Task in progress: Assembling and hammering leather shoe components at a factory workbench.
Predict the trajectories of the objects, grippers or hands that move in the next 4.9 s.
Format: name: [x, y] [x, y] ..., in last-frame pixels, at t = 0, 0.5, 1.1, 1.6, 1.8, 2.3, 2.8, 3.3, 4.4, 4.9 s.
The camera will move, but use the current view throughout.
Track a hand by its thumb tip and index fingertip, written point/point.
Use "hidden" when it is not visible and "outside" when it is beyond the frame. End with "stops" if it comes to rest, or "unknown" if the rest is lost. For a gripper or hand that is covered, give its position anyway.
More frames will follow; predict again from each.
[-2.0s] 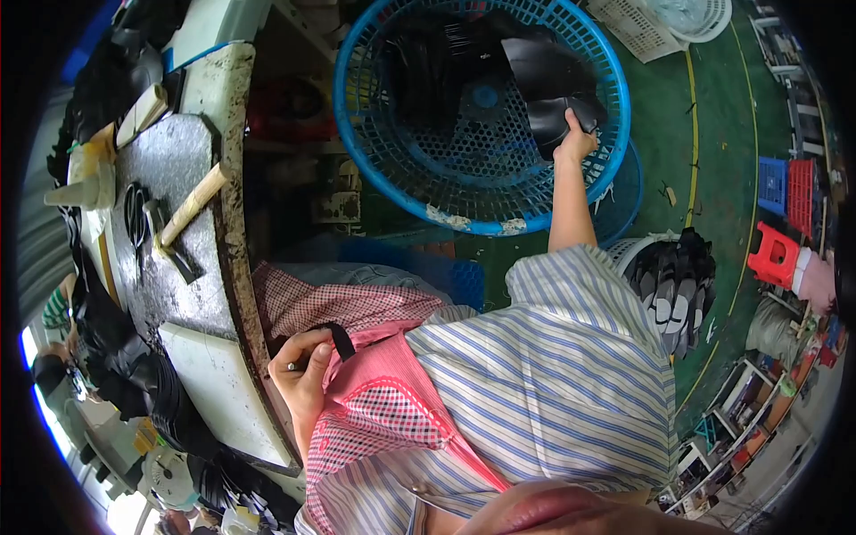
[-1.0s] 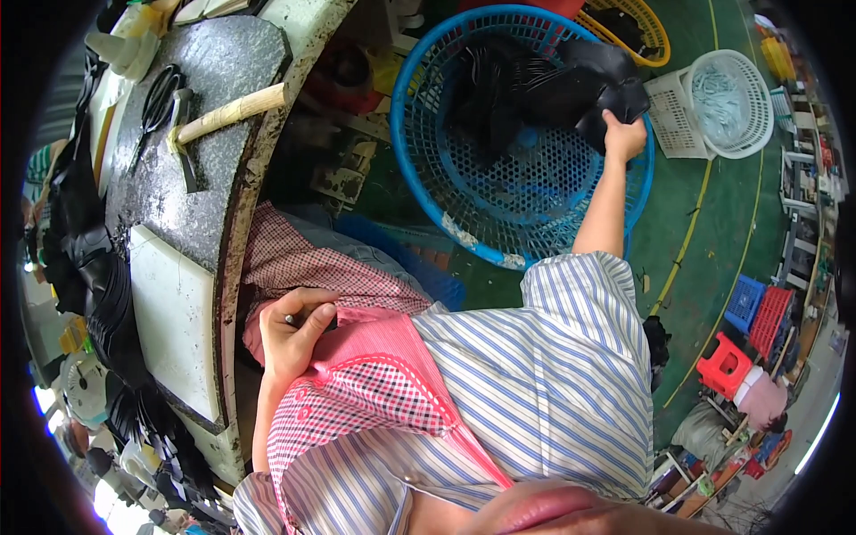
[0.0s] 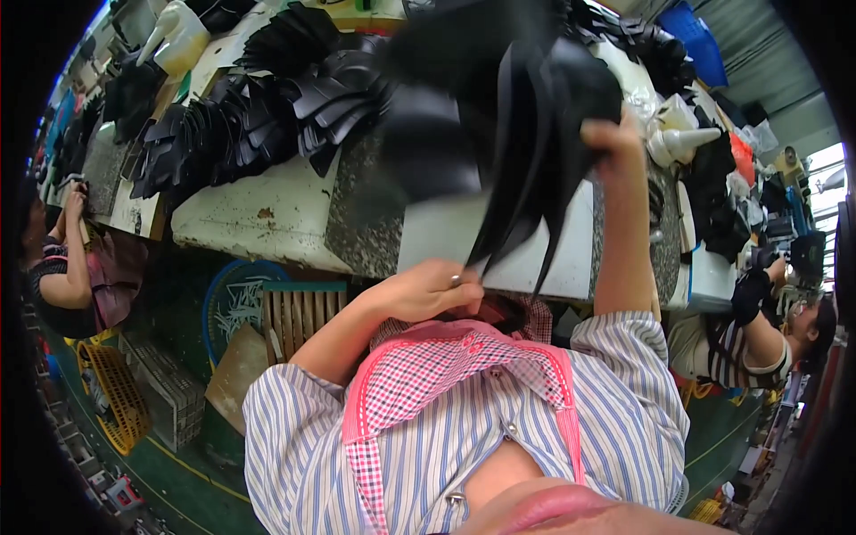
hammer with taped wooden handle: [648, 270] [648, 270] [648, 270] [648, 270] [648, 270] [648, 270] [648, 270] [648, 270] [691, 245] [560, 245]
thin metal hole punch: [456, 280] [461, 123] [440, 124] [406, 127] [458, 152] [492, 187] [489, 152] [465, 148] [474, 184] [481, 188]
stack of black leather shoe uppers: [502, 120] [480, 62] [467, 88] [476, 122] [478, 124] [487, 148] [487, 148] [480, 117] [432, 154] [432, 154]
left hand: [482, 292]/[472, 308] [483, 122]/[484, 124] [403, 131]/[404, 131] [426, 111]/[424, 112] [512, 220]/[497, 214] [505, 190]/[500, 184] [502, 151]/[499, 147] [472, 147]/[468, 148] [484, 189]/[480, 186] [487, 191]/[488, 192]
right hand: [590, 135]/[574, 95] [535, 40]/[552, 34] [559, 97]/[555, 70] [514, 130]/[547, 99] [472, 177]/[503, 107] [547, 158]/[573, 131] [611, 230]/[626, 205] [493, 164]/[506, 153] [673, 262]/[673, 245] [570, 272]/[567, 253]

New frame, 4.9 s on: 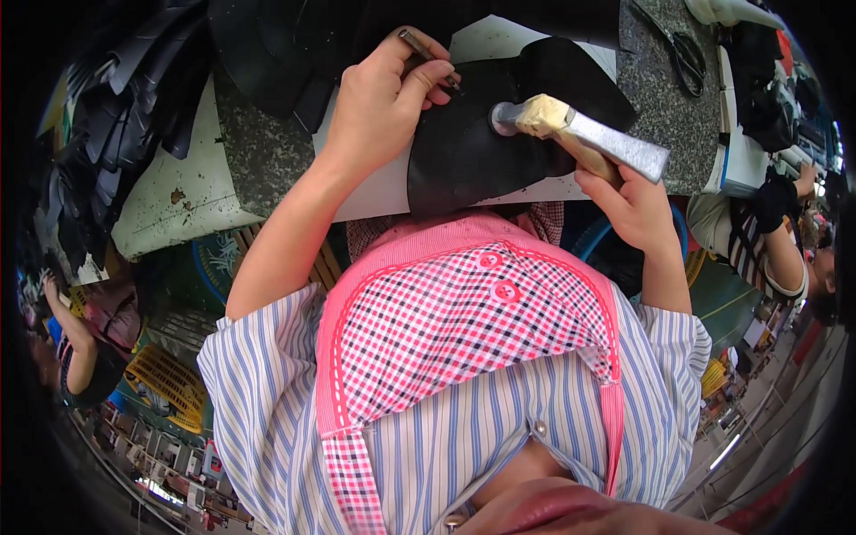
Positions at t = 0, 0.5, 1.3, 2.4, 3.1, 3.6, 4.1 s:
hammer with taped wooden handle: [568, 136] [754, 89] [647, 81] [577, 121] [759, 107] [590, 37] [715, 61]
thin metal hole punch: [429, 59] [495, 80] [445, 45] [465, 104] [500, 63] [409, 33] [319, 20]
black leather shoe upper: [508, 123] [521, 126] [529, 121] [679, 54] hidden hidden hidden
black leather shoe upper: hidden hidden hidden [542, 105] [547, 111] [538, 114] [654, 63]
left hand: [441, 62]/[443, 61] [478, 87]/[478, 76] [459, 58]/[452, 60] [474, 101]/[468, 98] [484, 71]/[491, 64] [461, 77]/[477, 64] [336, 18]/[322, 14]
right hand: [584, 176]/[579, 144] [672, 137]/[673, 95] [621, 122]/[641, 88] [607, 160]/[607, 141] [680, 133]/[665, 100] [609, 104]/[602, 57] [689, 73]/[710, 77]

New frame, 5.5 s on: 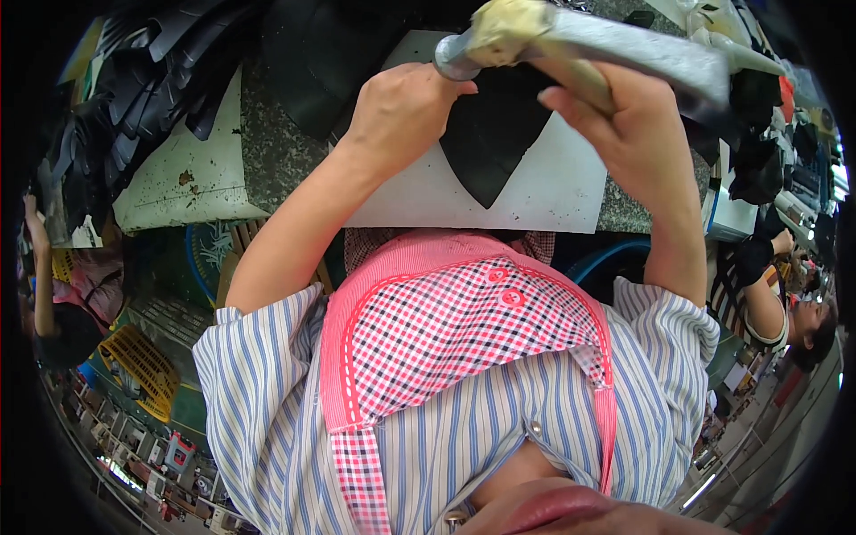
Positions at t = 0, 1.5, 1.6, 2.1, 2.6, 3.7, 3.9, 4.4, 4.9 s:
hammer with taped wooden handle: [548, 51] [652, 221] [615, 235] [570, 206] [544, 213] [668, 176] [766, 292] [607, 157] [774, 128]
thin metal hole punch: hidden [500, 90] [507, 103] [505, 120] [457, 136] [474, 146] [502, 174] [468, 138] [479, 83]
black leather shoe upper: [498, 120] [677, 95] [677, 95] [677, 95] [677, 95] [677, 95] [677, 95] [677, 95] hidden
black leather shoe upper: hidden [509, 153] [513, 164] [526, 190] [517, 191] [511, 190] [531, 199] [515, 191] [674, 74]
left hand: [454, 76]/[450, 63] [512, 98]/[492, 89] [520, 110]/[505, 104] [521, 136]/[515, 124] [468, 150]/[465, 144] [445, 159]/[463, 157] [468, 180]/[484, 175] [467, 148]/[463, 143] [485, 100]/[477, 95]
right hand: [563, 93]/[577, 73] [653, 235]/[649, 205] [611, 246]/[630, 220] [582, 230]/[603, 220] [578, 237]/[580, 224] [588, 204]/[601, 181] [696, 289]/[694, 246] [588, 180]/[623, 182] [745, 138]/[751, 133]

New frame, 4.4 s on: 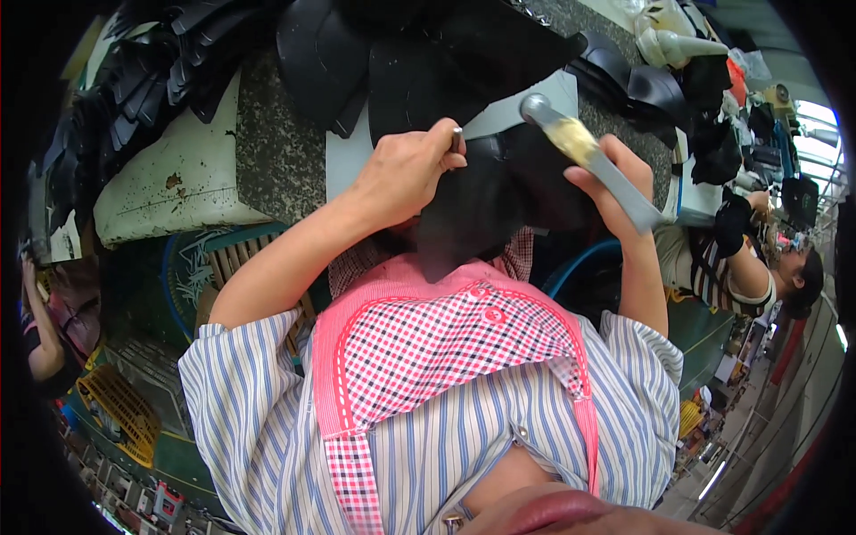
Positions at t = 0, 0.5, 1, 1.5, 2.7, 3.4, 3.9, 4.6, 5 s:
hammer with taped wooden handle: [582, 147] [727, 98] [517, 167] [565, 83] [744, 111] [551, 214] [525, 222] [536, 204] [677, 163]
thin metal hole punch: [456, 138] [462, 89] [436, 81] [459, 86] [462, 68] [489, 112] [456, 123] [464, 121] [515, 152]
stack of black leather shoe uppers: [401, 60] [401, 60] [401, 60] [401, 60] [431, 49] [410, 58] [358, 37] stops
black leather shoe upper: [502, 187] [632, 67] [632, 67] [632, 67] hidden hidden hidden hidden hidden
black leather shoe upper: hidden [509, 131] [500, 139] [497, 155] [637, 77] stops
black leather shoe upper: hidden hidden hidden hidden hidden [493, 189] [491, 177] [510, 181] [524, 196]
left hand: [455, 147]/[451, 142] [468, 104]/[461, 100] [446, 86]/[442, 86] [449, 104]/[449, 99] [467, 84]/[451, 69] [495, 126]/[490, 117] [467, 137]/[461, 126] [474, 131]/[472, 128] [497, 151]/[497, 143]
right hand: [567, 170]/[600, 169] [702, 112]/[707, 108] [542, 191]/[538, 174] [579, 131]/[572, 112] [722, 119]/[714, 109] [568, 241]/[579, 222] [553, 235]/[571, 212] [556, 227]/[567, 216] [620, 198]/[621, 175]

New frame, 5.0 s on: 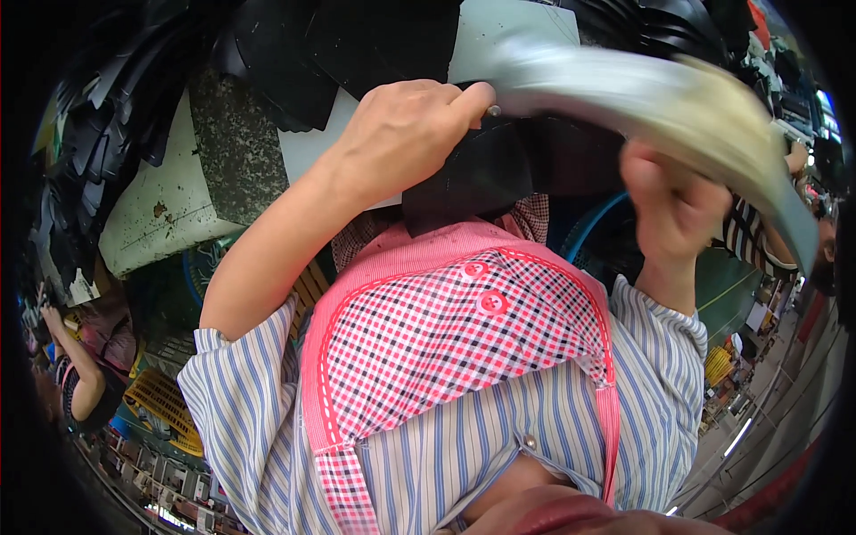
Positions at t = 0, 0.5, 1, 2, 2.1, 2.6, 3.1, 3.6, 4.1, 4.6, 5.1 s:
hammer with taped wooden handle: [695, 120] [577, 84] [763, 58] [516, 112] [518, 112] [498, 8] outside [501, 1] [695, 20] [613, 120] [495, 125]
thin metal hole punch: [492, 111] [460, 86] [379, 33] [352, 47] [358, 49] [376, 43] [385, 42] [356, 21] [327, 3] [363, 31] [355, 52]
black leather shoe upper: [515, 158] [509, 155] [651, 28] outside outside outside outside outside hidden hidden hidden
black leather shoe upper: hidden hidden hidden [463, 79] [463, 77] [459, 92] [462, 85] [463, 96] [587, 16] outside outside
black leather shoe upper: hidden hidden hidden hidden hidden hidden hidden hidden [402, 30] [467, 76] [466, 81]
left hand: [471, 113]/[468, 104] [433, 108]/[445, 99] [392, 38]/[380, 34] [366, 51]/[367, 51] [370, 54]/[371, 54] [384, 64]/[381, 59] [378, 58]/[386, 46] [383, 73]/[391, 54] [351, 23]/[339, 21] [378, 36]/[375, 35] [365, 56]/[362, 56]
right hand: [621, 167]/[622, 136] [593, 143]/[583, 112] [719, 56]/[732, 76] [534, 148]/[544, 127] [536, 147]/[544, 126] [526, 68]/[516, 33] [532, 40]/[541, 16] [526, 69]/[525, 35] [673, 19]/[694, 37] [608, 121]/[618, 98] [526, 167]/[518, 136]

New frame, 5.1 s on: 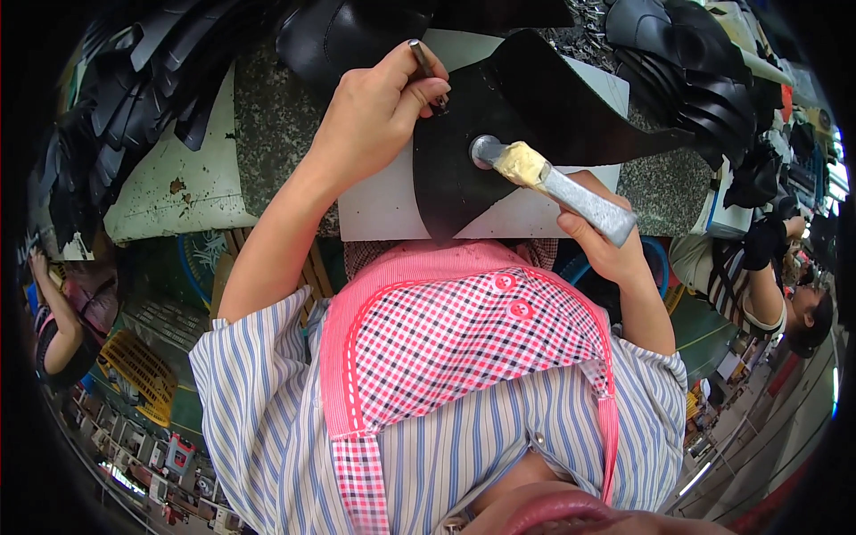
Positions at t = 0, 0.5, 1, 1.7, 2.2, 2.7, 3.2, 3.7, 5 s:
hammer with taped wooden handle: [538, 174] [576, 83] [640, 79] [806, 171] [595, 147] [589, 148] [702, 70] [631, 71] [592, 140]
thin metal hole punch: [428, 74] [433, 73] [436, 68] [516, 115] [536, 48] [522, 36] [527, 35] [532, 34] [505, 83]
black leather shoe upper: [515, 120] [514, 130] [521, 112] [686, 53] stops
black leather shoe upper: hidden hidden hidden [515, 138] [509, 147] [510, 136] [505, 138] [507, 143] [696, 147]
left hand: [438, 82]/[434, 80] [440, 87]/[436, 88] [443, 87]/[438, 79] [499, 133]/[493, 111] [550, 65]/[540, 57] [532, 47]/[531, 48] [533, 47]/[531, 44] [544, 44]/[534, 48] [518, 101]/[509, 93]
right hand: [558, 219]/[556, 188] [600, 146]/[599, 108] [610, 145]/[633, 92] [774, 162]/[764, 148] [598, 185]/[601, 161] [589, 184]/[591, 158] [688, 119]/[696, 112] [614, 119]/[631, 105] [593, 182]/[605, 166]

